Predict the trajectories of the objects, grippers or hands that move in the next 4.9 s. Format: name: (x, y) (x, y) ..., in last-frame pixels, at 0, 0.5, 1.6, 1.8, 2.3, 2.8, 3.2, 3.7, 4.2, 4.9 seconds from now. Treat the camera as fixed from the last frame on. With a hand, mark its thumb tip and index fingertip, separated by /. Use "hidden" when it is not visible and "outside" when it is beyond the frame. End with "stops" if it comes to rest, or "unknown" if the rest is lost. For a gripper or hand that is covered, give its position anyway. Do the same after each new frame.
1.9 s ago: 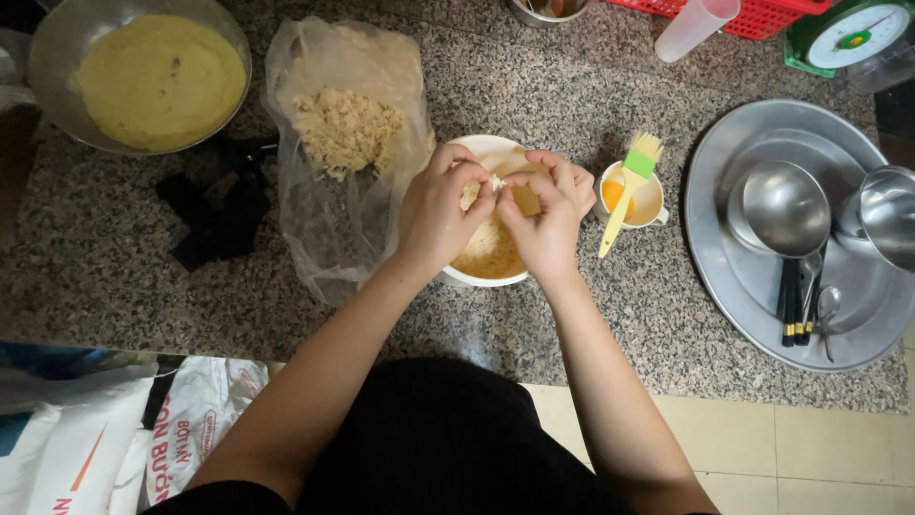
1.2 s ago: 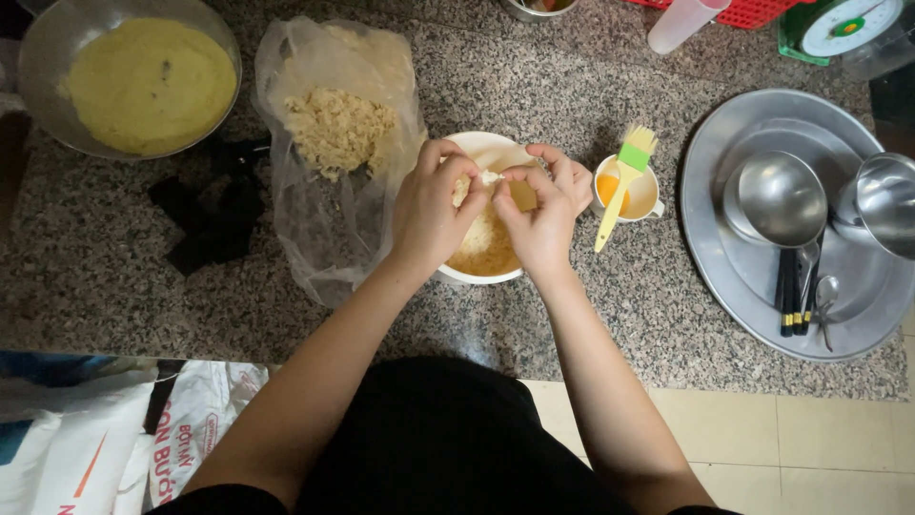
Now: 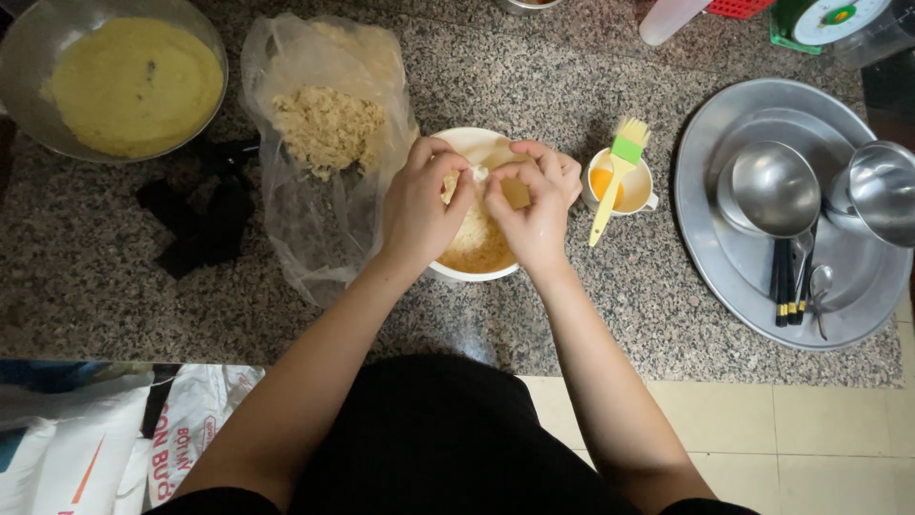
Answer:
right hand: (488, 183)/(492, 179) (483, 188)/(489, 183) (481, 190)/(497, 177) (474, 189)/(480, 182) (484, 182)/(497, 185) (497, 184)/(503, 176) (499, 183)/(504, 174) (489, 180)/(492, 179) (489, 179)/(492, 178) (512, 174)/(512, 168)

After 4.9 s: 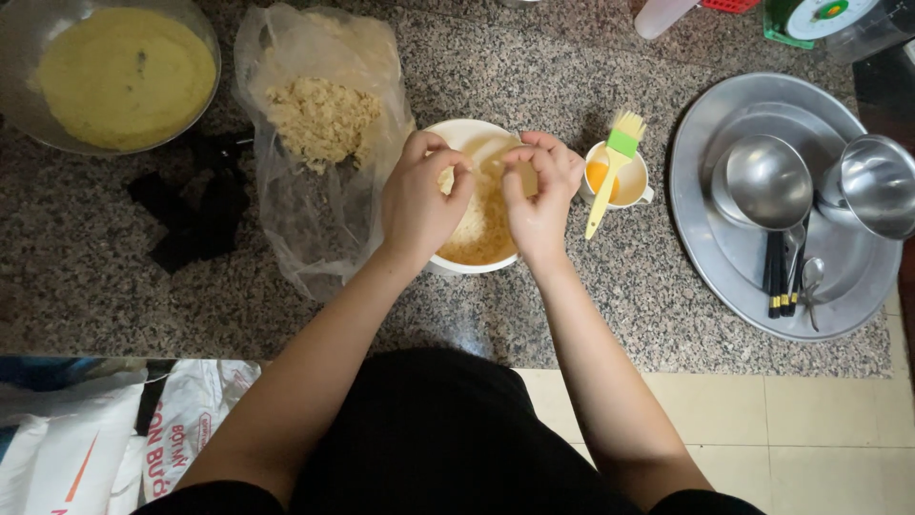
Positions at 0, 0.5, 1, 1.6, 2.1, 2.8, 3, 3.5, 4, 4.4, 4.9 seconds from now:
left hand: (463, 174)/(464, 173) (465, 175)/(456, 159) (425, 162)/(434, 148) (320, 170)/(318, 168) (328, 167)/(320, 173) (466, 163)/(463, 157) (463, 165)/(460, 159) (454, 160)/(450, 155) (458, 164)/(454, 159) (454, 157)/(449, 151) (458, 156)/(453, 151)
right hand: (507, 170)/(506, 164) (494, 176)/(498, 172) (489, 173)/(492, 174) (490, 176)/(496, 184) (501, 174)/(504, 181) (480, 167)/(480, 161) (480, 168)/(481, 165) (493, 168)/(494, 166) (473, 167)/(474, 160) (479, 171)/(488, 154) (484, 170)/(489, 162)

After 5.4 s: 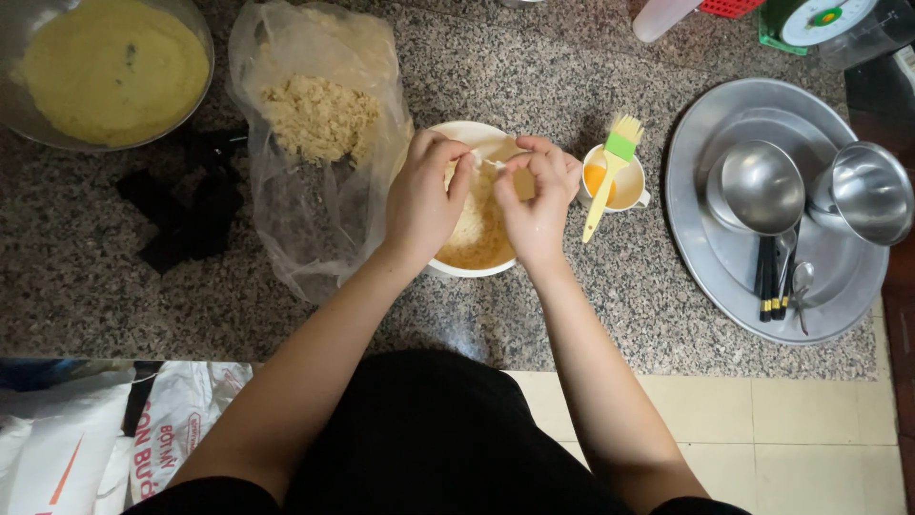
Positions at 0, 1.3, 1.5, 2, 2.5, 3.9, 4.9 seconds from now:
left hand: (467, 163)/(463, 159) (469, 168)/(462, 170) (474, 169)/(464, 173) (472, 170)/(462, 175) (476, 175)/(459, 179) (305, 157)/(302, 164) (384, 150)/(379, 146)
right hand: (496, 175)/(501, 172) (482, 182)/(490, 164) (482, 178)/(487, 173) (488, 182)/(493, 180) (492, 185)/(496, 185) (491, 196)/(491, 191) (493, 195)/(494, 187)

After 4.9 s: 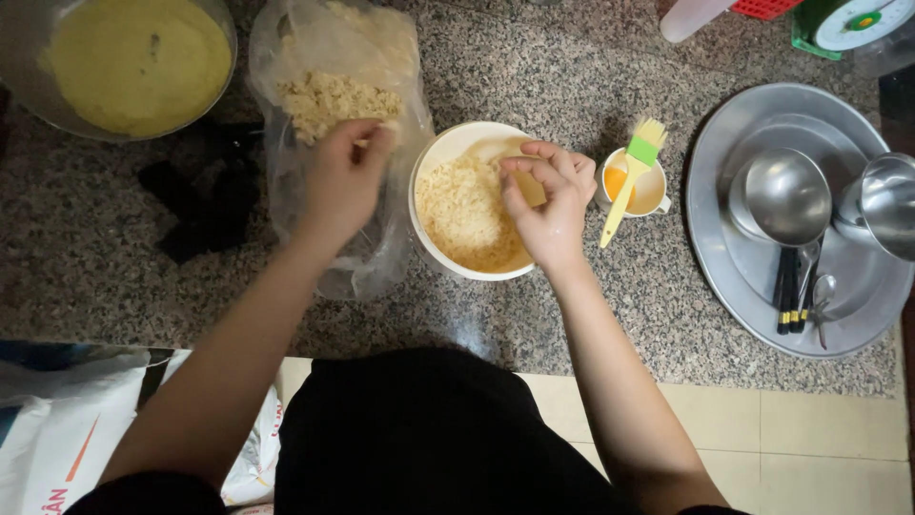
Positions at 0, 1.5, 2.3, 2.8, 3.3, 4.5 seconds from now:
pale clump of shredded meat floss: (390, 127) (481, 159) stops
left hand: (388, 135)/(383, 131) (475, 161)/(468, 162) (472, 168)/(463, 165) (472, 167)/(466, 163) (461, 167)/(454, 166) (472, 172)/(468, 166)
right hand: (503, 175)/(503, 167) (485, 171)/(489, 165) (497, 160)/(502, 162) (482, 162)/(485, 160) (478, 160)/(482, 159) (481, 167)/(485, 166)

